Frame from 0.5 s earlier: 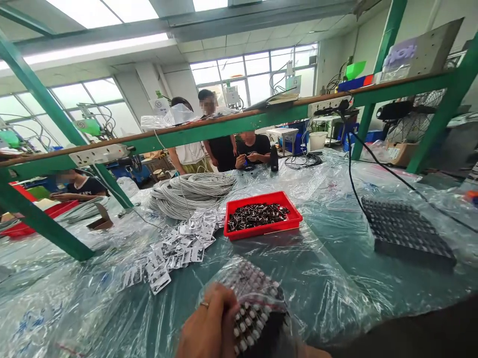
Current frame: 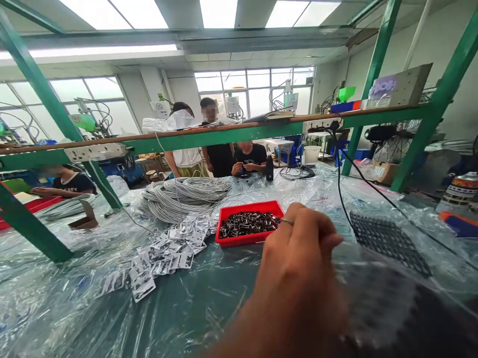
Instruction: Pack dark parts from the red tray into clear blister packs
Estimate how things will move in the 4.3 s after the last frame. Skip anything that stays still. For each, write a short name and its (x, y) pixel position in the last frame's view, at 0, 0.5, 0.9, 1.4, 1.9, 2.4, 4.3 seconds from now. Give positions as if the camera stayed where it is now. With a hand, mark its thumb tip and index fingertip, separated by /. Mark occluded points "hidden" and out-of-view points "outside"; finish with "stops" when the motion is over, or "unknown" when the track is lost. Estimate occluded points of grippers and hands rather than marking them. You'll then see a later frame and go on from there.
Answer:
clear plastic bag: (388, 308) (322, 245) (308, 233) (303, 222) (315, 208) (335, 206) hidden
batch of filled blister packs: (388, 313) (328, 258) (306, 238) (299, 238) (297, 244) (290, 249) (282, 253)
left hand: (312, 230)/(324, 244) (256, 257)/(256, 260) (236, 292)/(237, 294) (239, 293)/(240, 294) stops

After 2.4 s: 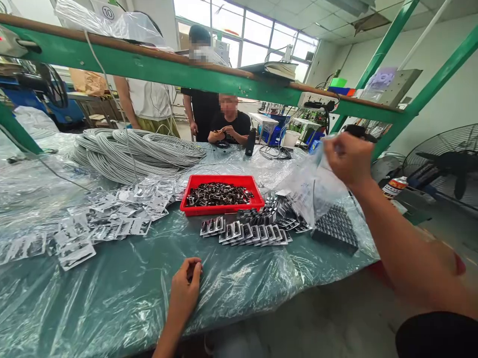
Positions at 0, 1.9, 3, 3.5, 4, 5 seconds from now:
batch of filled blister packs: (258, 225) (249, 227) (248, 228) (253, 235) stops
white-backed blister pack: hidden hidden (178, 243) (170, 244) (166, 293) (172, 286)
right hand: (326, 142)/(327, 150) (247, 249)/(239, 232) (269, 203)/(263, 202) (254, 218)/(250, 217) (260, 211)/(260, 208) (160, 252)/(170, 267)

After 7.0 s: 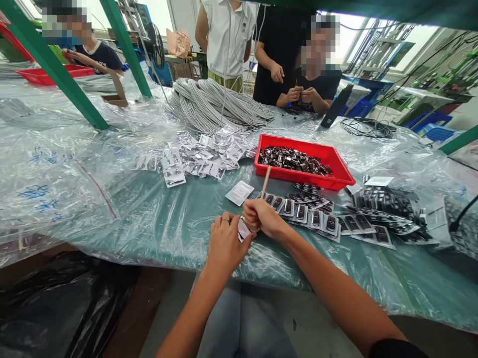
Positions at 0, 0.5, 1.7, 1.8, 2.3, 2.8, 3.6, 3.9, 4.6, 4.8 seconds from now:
white-backed blister pack: (245, 230) (249, 225) (280, 151) (282, 152) (276, 141) (284, 143) (281, 138) (284, 137) hidden hidden
white-backed blister pack: (240, 193) (240, 193) (240, 193) (240, 193) (240, 193) (240, 193) (240, 193) (240, 193) (239, 192) (232, 198)
thin wooden stick: (265, 187) (270, 188) (266, 225) (266, 225) (266, 225) (266, 225) (266, 225) (266, 225) (266, 225) (249, 231)
left hand: (250, 232)/(242, 222) (250, 231)/(249, 217) (282, 141)/(283, 142) (287, 143)/(287, 144) (275, 140)/(272, 140) (286, 142)/(285, 146) (284, 139)/(281, 143) (287, 140)/(283, 145) (243, 182)/(235, 174) (231, 207)/(230, 193)
right hand: (244, 200)/(257, 214) (247, 195)/(256, 210) (283, 141)/(276, 146) (286, 141)/(280, 150) (298, 147)/(289, 137) (282, 146)/(280, 144) (280, 147)/(277, 139) (283, 146)/(280, 145) (267, 200)/(269, 200) (265, 240)/(262, 243)

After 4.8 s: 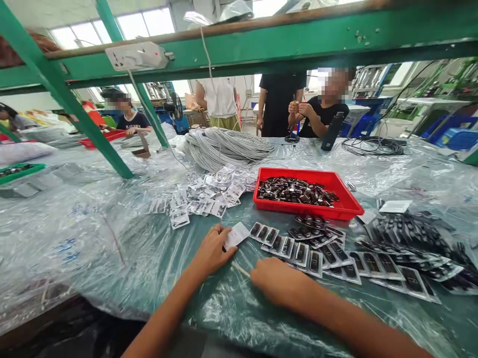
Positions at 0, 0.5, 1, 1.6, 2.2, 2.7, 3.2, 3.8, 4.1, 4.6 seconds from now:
white-backed blister pack: (236, 236) (212, 266) (203, 266) (209, 265) (217, 259) (219, 260) (217, 214) (299, 161) (293, 165) (287, 160)
thin wooden stick: (250, 277) (236, 214) (229, 228) (233, 222) (249, 208) (252, 214) (262, 243) stops
left hand: (234, 247)/(233, 230) (235, 265)/(227, 249) (232, 262)/(228, 254) (236, 263)/(231, 248) (237, 264)/(232, 245) (238, 261)/(231, 244) (224, 214)/(223, 215) (286, 170)/(283, 170) (282, 177)/(284, 171) (275, 169)/(274, 172)
right hand: (270, 289)/(266, 293) (224, 215)/(236, 232) (214, 235)/(230, 253) (218, 228)/(232, 244) (231, 212)/(242, 227) (244, 227)/(249, 235) (253, 227)/(241, 212) (285, 170)/(283, 171) (289, 179)/(283, 175) (283, 177)/(275, 171)

